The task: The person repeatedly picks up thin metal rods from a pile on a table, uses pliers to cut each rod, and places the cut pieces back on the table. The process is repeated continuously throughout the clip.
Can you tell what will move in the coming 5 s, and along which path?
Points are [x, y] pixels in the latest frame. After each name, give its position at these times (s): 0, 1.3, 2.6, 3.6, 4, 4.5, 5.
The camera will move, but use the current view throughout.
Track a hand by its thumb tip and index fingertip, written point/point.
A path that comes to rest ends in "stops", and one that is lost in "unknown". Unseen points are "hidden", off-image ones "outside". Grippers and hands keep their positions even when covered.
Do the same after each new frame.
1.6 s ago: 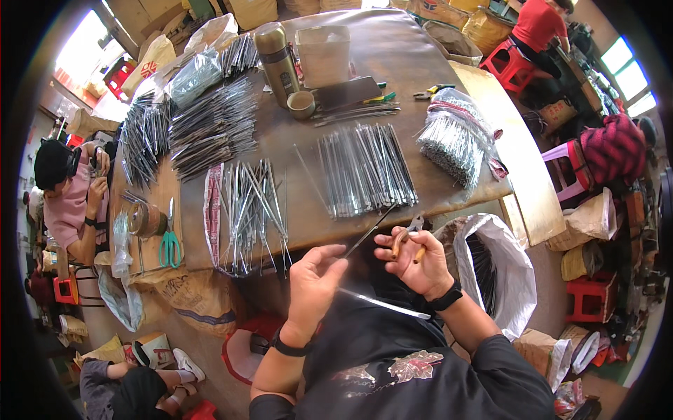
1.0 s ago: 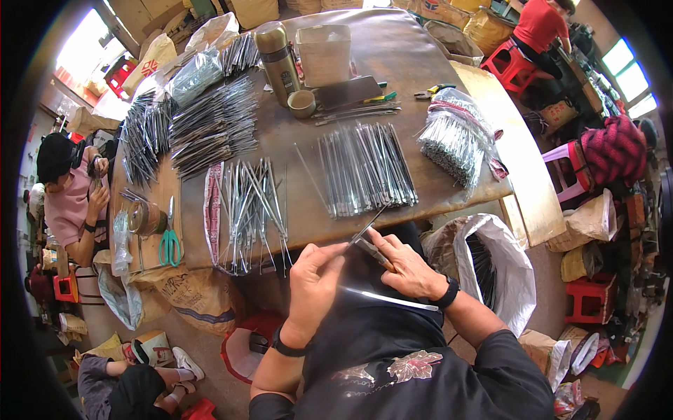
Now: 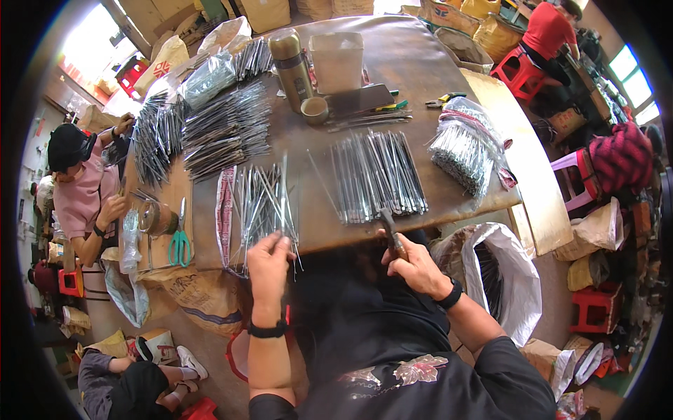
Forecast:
brown-handled pliers: [391, 229] [417, 233] [511, 187] [510, 191] [502, 199] [480, 223] [418, 245]
flat silver metal rod: [323, 184] [323, 184] [303, 206] [319, 216] [332, 216] [349, 215] [323, 230]
thin metal wire rod: hidden hidden hidden [502, 186] [495, 200] [460, 232] [392, 255]
left hand: [288, 242]/[286, 234] [302, 235]/[302, 225] [298, 243]/[296, 234] [314, 261]/[310, 252] [327, 264]/[323, 255] [352, 272]/[349, 260] [358, 279]/[351, 270]
right hand: [394, 263]/[381, 232] [414, 259]/[399, 233] [498, 198]/[501, 193] [505, 179]/[499, 178] [497, 189]/[495, 191] [462, 230]/[465, 223] [386, 256]/[389, 254]

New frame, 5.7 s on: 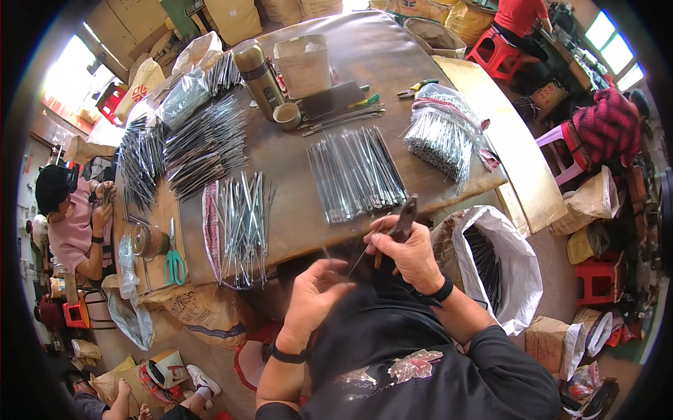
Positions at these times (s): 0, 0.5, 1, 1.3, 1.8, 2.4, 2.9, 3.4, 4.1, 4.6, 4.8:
brown-handled pliers: [403, 222] [390, 229] [395, 230] [387, 239] [368, 256] [359, 251] [386, 226] [413, 222] [489, 168] [480, 158] [485, 182]
flat silver metal rod: [325, 252] [340, 244] [351, 288] [377, 297] [379, 296] [311, 275] [266, 209] hidden hidden hidden hidden
thin metal wire rod: [369, 244] [368, 236] [354, 242] [355, 239] [354, 238] [330, 245] hidden hidden hidden hidden hidden
flat silver metal rod: hidden hidden hidden hidden hidden hidden hidden [313, 184] [299, 200] stops
left hand: [349, 285]/[346, 268] [351, 280]/[355, 272] [345, 266]/[341, 257] [340, 264]/[341, 253] [338, 263]/[340, 253] [317, 272]/[313, 256] [280, 241]/[268, 229] [320, 211]/[312, 205] [306, 246]/[307, 227] [311, 253]/[313, 235] [310, 255]/[311, 234]
right hand: [376, 234]/[373, 225] [364, 246]/[364, 241] [389, 228]/[370, 234] [386, 286]/[367, 259] [388, 271]/[367, 239] [373, 269]/[357, 245] [393, 260]/[378, 236] [416, 258]/[399, 235] [481, 181]/[482, 179] [477, 172]/[481, 164] [482, 179]/[483, 182]

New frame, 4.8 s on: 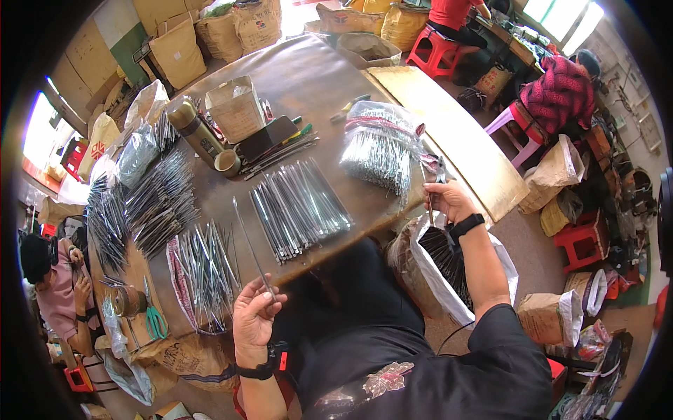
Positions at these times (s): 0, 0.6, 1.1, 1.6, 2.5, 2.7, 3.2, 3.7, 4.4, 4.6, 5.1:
brown-handled pliers: [431, 187] [380, 239] [366, 245] [346, 256] [345, 251] [347, 252] [334, 278] [321, 283] [329, 253] [345, 245] [357, 235]
flat silver metal rod: [250, 246] [279, 264] [246, 274] [247, 270] [299, 300] [312, 309] [340, 326] [337, 319] [214, 264] hidden hidden
thin metal wire rod: [425, 180] [340, 267] [326, 272] [320, 276] [326, 266] [324, 263] [309, 269] [302, 268] hidden hidden hidden
left hand: [267, 295]/[266, 275] [314, 309]/[301, 298] [304, 306]/[293, 296] [305, 307]/[296, 297] [307, 300]/[312, 299] [316, 292]/[312, 289] [298, 296]/[297, 284] [293, 297]/[293, 285] [229, 290]/[219, 282] [237, 282]/[224, 275] [282, 243]/[272, 243]
right hand: [427, 185]/[429, 187] [352, 249]/[355, 245] [334, 261]/[335, 256] [317, 273]/[320, 260] [322, 270]/[320, 254] [327, 265]/[321, 260] [347, 308]/[322, 278] [342, 292]/[317, 272] [344, 279]/[324, 255] [353, 270]/[334, 247] [363, 265]/[346, 241]

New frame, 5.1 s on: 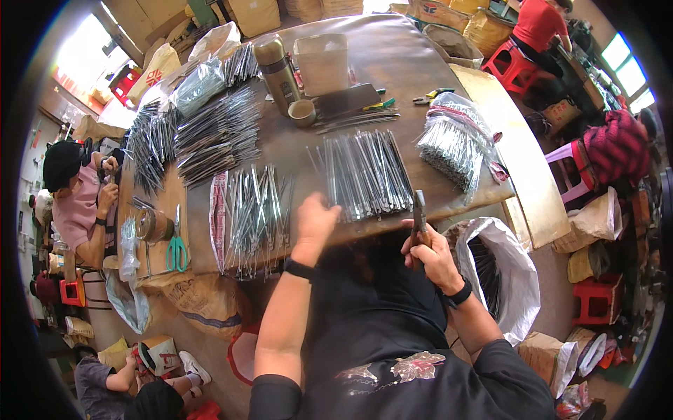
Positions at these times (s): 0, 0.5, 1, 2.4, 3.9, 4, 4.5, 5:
brown-handled pliers: [419, 218] [468, 215] [493, 191] [474, 201] [405, 233] [402, 236] [408, 219] [399, 228]
flat silver metal rod: hidden [309, 186] [277, 193] [304, 188] [308, 210] [305, 212] [338, 254] [350, 240]
thin metal wire rod: hidden hidden hidden [459, 198] [383, 242] [382, 243] [372, 240] [375, 242]
left hand: [338, 206]/[326, 203] [304, 206]/[306, 206] [278, 231]/[276, 223] [311, 242]/[312, 226] [341, 268]/[333, 259] [342, 268]/[335, 259] [351, 281]/[351, 262] [358, 277]/[362, 268]
right hand: [416, 249]/[406, 222] [466, 222]/[461, 213] [476, 197]/[480, 197] [469, 188]/[467, 191] [375, 245]/[378, 239] [370, 249]/[372, 244] [380, 232]/[383, 227] [376, 242]/[376, 236]

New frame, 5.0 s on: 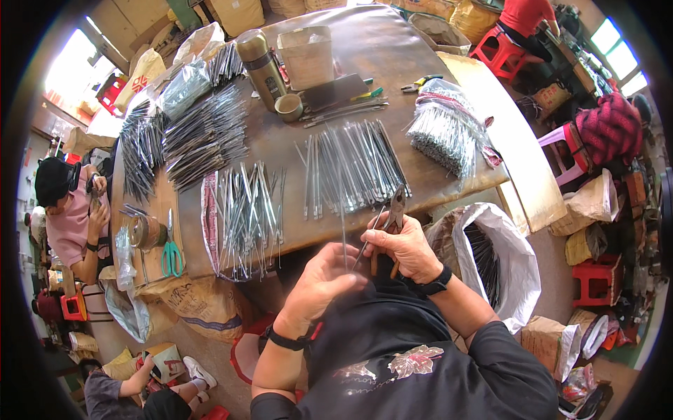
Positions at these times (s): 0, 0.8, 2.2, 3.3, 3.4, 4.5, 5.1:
brown-handled pliers: [393, 217] [408, 227] [411, 213] [497, 166] [495, 164] [489, 177] [419, 207]
flat silver metal rod: [344, 233] [375, 316] [262, 198] hidden hidden hidden hidden
flat silver metal rod: hidden hidden hidden [291, 180] [291, 181] [292, 189] [338, 225]
thin metal wire rod: hidden hidden hidden hidden hidden [480, 159] [396, 217]
left hand: [355, 270]/[358, 260] [358, 256]/[359, 245] [270, 234]/[267, 225] [291, 207]/[291, 201] [290, 209]/[290, 202] [294, 240]/[295, 224] [347, 267]/[341, 255]
right hand: [371, 233]/[371, 227] [410, 257]/[390, 237] [413, 242]/[392, 217] [483, 177]/[483, 173] [481, 176]/[481, 172] [477, 164]/[473, 165] [386, 221]/[391, 214]

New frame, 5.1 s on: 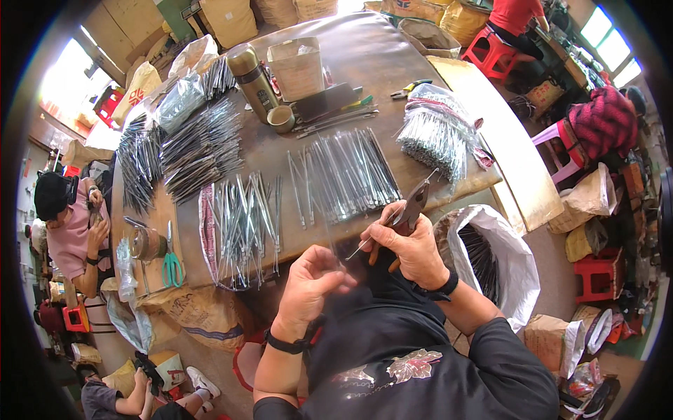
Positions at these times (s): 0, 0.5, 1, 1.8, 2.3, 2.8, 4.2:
brown-handled pliers: [408, 212] [407, 225] [404, 236] [408, 213] [392, 221] [387, 230] [369, 252]
flat silver metal rod: [330, 233] [297, 223] [298, 220] [323, 245] [328, 236] [318, 276] [387, 291]
thin metal wire rod: [386, 223] [388, 230] [388, 237] [365, 239] [366, 238] [368, 233] [356, 234]
left hand: [341, 274]/[334, 262] [348, 268]/[337, 255] [342, 265]/[335, 256] [347, 280]/[344, 269] [356, 287]/[357, 268] [355, 264]/[350, 260] [346, 265]/[343, 248]
right hand: [376, 227]/[380, 220] [369, 239]/[377, 233] [365, 244]/[374, 235] [376, 225]/[377, 215] [367, 236]/[363, 227] [362, 242]/[361, 229] [387, 265]/[376, 249]

